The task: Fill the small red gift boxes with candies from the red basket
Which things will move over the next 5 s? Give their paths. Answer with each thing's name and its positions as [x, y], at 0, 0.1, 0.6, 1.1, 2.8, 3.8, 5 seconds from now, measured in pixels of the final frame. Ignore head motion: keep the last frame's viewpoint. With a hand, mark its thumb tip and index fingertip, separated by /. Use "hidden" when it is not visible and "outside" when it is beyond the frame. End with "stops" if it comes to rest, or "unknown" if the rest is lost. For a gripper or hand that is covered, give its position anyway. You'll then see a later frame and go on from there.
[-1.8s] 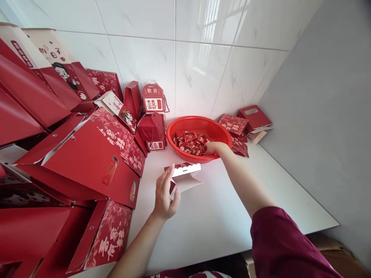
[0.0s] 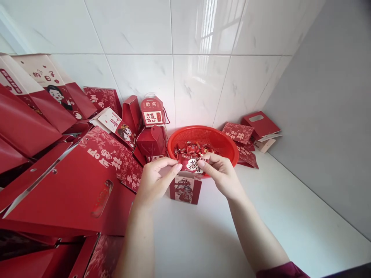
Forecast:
small red gift box with couple illustration: [185, 188] [185, 188] [186, 187] [189, 189] [189, 197] [194, 204] [187, 204]
red wrapped candy with black characters on white: [191, 164] [191, 165] [195, 163] [197, 169] hidden hidden hidden
left hand: [181, 165]/[181, 166] [179, 164]/[181, 165] [181, 168]/[183, 174] [185, 190]/[183, 176] [184, 183]/[184, 190] [184, 190]/[188, 186] [178, 191]/[166, 196]
right hand: [200, 161]/[198, 168] [199, 161]/[198, 169] [204, 159]/[204, 162] [205, 166]/[201, 164] [210, 169]/[212, 173] [196, 177]/[201, 184] [199, 173]/[195, 176]

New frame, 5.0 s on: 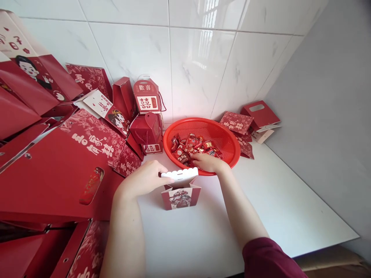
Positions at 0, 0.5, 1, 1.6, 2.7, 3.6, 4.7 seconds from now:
red wrapped candy with round white label: hidden [194, 145] [188, 157] [178, 171] [177, 172] [174, 159] [172, 157]
left hand: [171, 179]/[159, 184] [180, 168]/[179, 167] [181, 162]/[176, 163] [161, 170]/[151, 186] [167, 160]/[160, 175] [167, 163]/[168, 159] [175, 165]/[174, 170]
right hand: [194, 162]/[190, 166] [198, 149]/[197, 148] [200, 157]/[203, 157] [192, 165]/[194, 178] [179, 167]/[187, 177] [185, 163]/[181, 162] [173, 168]/[171, 173]

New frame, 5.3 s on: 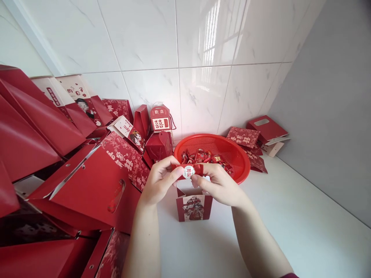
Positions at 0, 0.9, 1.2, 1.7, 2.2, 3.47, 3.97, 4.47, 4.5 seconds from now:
small red gift box with couple illustration: [194, 204] [195, 202] [195, 203] [196, 206] [207, 216] [199, 241] [197, 201] [197, 205] [197, 204]
red wrapped candy with round white label: [189, 171] [201, 176] [199, 178] [197, 202] hidden hidden hidden hidden hidden
left hand: [185, 170]/[182, 175] [191, 184]/[193, 182] [192, 199]/[198, 178] [191, 205]/[199, 190] [206, 224]/[213, 210] [190, 244]/[168, 204] [198, 202]/[192, 192] [197, 204]/[194, 197] [197, 203]/[194, 196]
right hand: [193, 177]/[196, 187] [209, 172]/[208, 173] [207, 172]/[206, 174] [206, 173]/[203, 177] [217, 206]/[216, 210] [219, 248]/[211, 214] [202, 212]/[198, 199] [205, 208]/[200, 202] [204, 208]/[200, 201]

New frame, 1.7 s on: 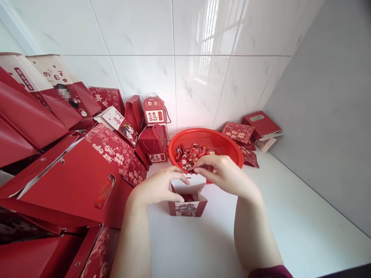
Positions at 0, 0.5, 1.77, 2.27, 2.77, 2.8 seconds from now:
small red gift box with couple illustration: [188, 201] [200, 215] [191, 248] [190, 200] [190, 203] [190, 203]
left hand: [182, 201]/[191, 185] [197, 219]/[205, 205] [180, 238]/[160, 200] [190, 196]/[184, 187] [189, 198]/[186, 191] [189, 198]/[186, 191]
right hand: [199, 169]/[196, 172] [208, 201]/[207, 205] [209, 242]/[202, 209] [194, 207]/[191, 193] [196, 203]/[192, 197] [196, 203]/[192, 196]

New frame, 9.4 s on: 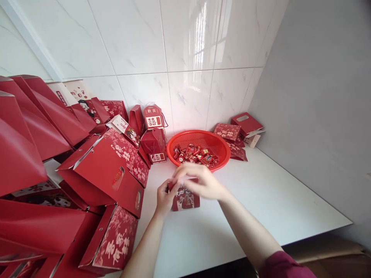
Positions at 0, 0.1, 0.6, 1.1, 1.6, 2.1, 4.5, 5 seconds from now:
small red gift box with couple illustration: [186, 197] [182, 192] [166, 178] [187, 182] [183, 119] [170, 131] [172, 140] [172, 140]
red plastic basket of candies: [198, 151] [198, 151] [212, 162] [213, 165] [213, 165] [209, 167] [207, 171] [207, 171]
left hand: [179, 182]/[177, 184] [176, 181]/[175, 183] [157, 168]/[155, 168] [178, 172]/[180, 171] [181, 167]/[182, 157] [185, 185]/[190, 180] [167, 178]/[166, 170] [167, 178]/[166, 169]
right hand: [180, 186]/[176, 187] [191, 168]/[189, 168] [207, 190]/[209, 188] [205, 178]/[197, 161] [197, 113]/[195, 114] [174, 122]/[175, 123] unknown

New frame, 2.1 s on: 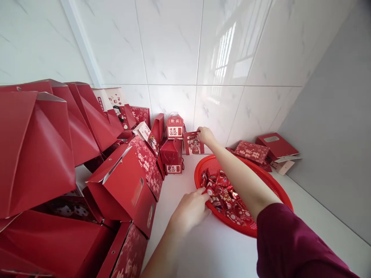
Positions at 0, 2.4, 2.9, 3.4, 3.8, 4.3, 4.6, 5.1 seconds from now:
small red gift box with couple illustration: [194, 143] [195, 152] stops
small red gift box with floral print: [252, 152] hidden hidden hidden [249, 148] [201, 255] [189, 261] [191, 258]
left hand: [209, 210]/[215, 205] [187, 196]/[185, 185] [187, 196]/[186, 185] [187, 195]/[186, 184] [193, 203]/[184, 182] [210, 248]/[158, 201] [200, 248]/[163, 220] [200, 250]/[163, 227]

